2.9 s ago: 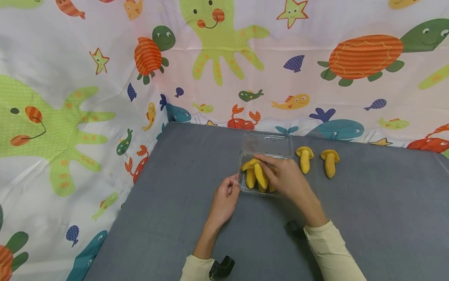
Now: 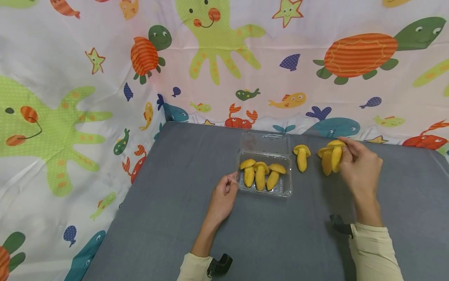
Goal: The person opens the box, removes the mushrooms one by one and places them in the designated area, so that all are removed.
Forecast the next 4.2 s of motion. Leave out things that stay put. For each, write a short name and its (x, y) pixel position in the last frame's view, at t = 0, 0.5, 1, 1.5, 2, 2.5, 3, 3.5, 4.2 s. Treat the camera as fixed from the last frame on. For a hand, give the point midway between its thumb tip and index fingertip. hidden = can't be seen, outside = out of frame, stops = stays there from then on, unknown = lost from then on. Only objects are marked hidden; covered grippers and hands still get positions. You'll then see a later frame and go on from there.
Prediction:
yellow mushroom: (336, 154) (348, 156) (356, 160) (353, 163) stops
right hand: (343, 141) (357, 141) (364, 146) (361, 151) (355, 152) (353, 152) (356, 150) (335, 145) (288, 161)

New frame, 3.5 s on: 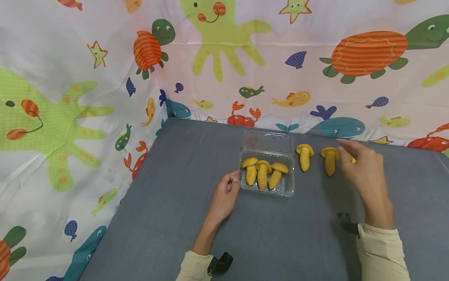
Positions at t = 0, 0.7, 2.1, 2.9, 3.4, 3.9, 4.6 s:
yellow mushroom: (276, 174) (276, 174) (275, 175) (279, 174) (283, 169) (300, 162) (310, 167)
right hand: (339, 145) (291, 161) (278, 168) (280, 165) (285, 161) (304, 153) (314, 156)

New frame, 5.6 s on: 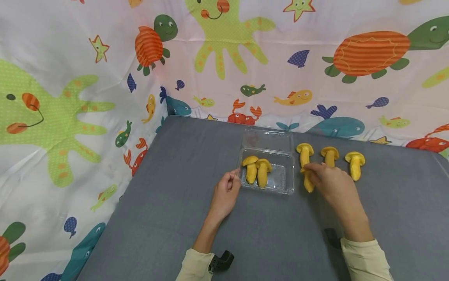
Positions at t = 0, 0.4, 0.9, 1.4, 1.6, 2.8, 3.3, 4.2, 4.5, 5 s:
yellow mushroom: (308, 179) (307, 182) (307, 185) (307, 188) (308, 188) (314, 182) stops
right hand: (307, 171) (307, 172) (306, 176) (306, 179) (305, 179) (307, 175) (296, 164) (273, 162) (271, 162) (269, 163)

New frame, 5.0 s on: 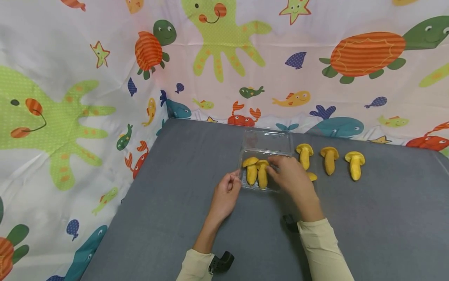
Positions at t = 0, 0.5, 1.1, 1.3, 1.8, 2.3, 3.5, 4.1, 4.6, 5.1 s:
yellow mushroom: (262, 173) (262, 174) (264, 174) (265, 174) (266, 172) (268, 170) (275, 167) (287, 165) (300, 164) (312, 163)
right hand: (269, 164) (267, 164) (267, 163) (267, 161) (268, 159) (271, 157) (278, 155) (290, 153) (305, 151) (318, 152)

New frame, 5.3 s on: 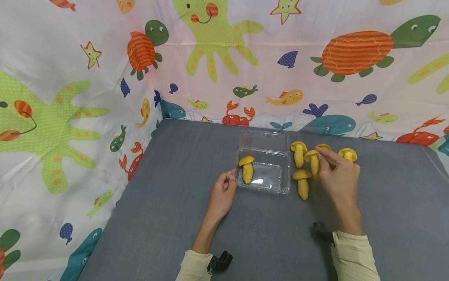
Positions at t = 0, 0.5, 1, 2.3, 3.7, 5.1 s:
yellow mushroom: (314, 162) (323, 168) (324, 173) (325, 183) (329, 184) (329, 184)
right hand: (319, 151) (329, 155) (330, 160) (329, 169) (322, 161) (260, 162)

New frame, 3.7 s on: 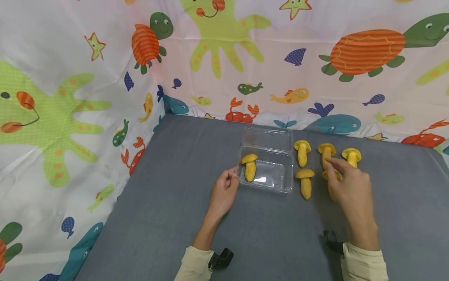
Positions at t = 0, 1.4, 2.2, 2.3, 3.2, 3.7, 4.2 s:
right hand: (327, 161) (263, 161) (249, 162) (249, 162) (252, 162) (253, 160) (258, 158)

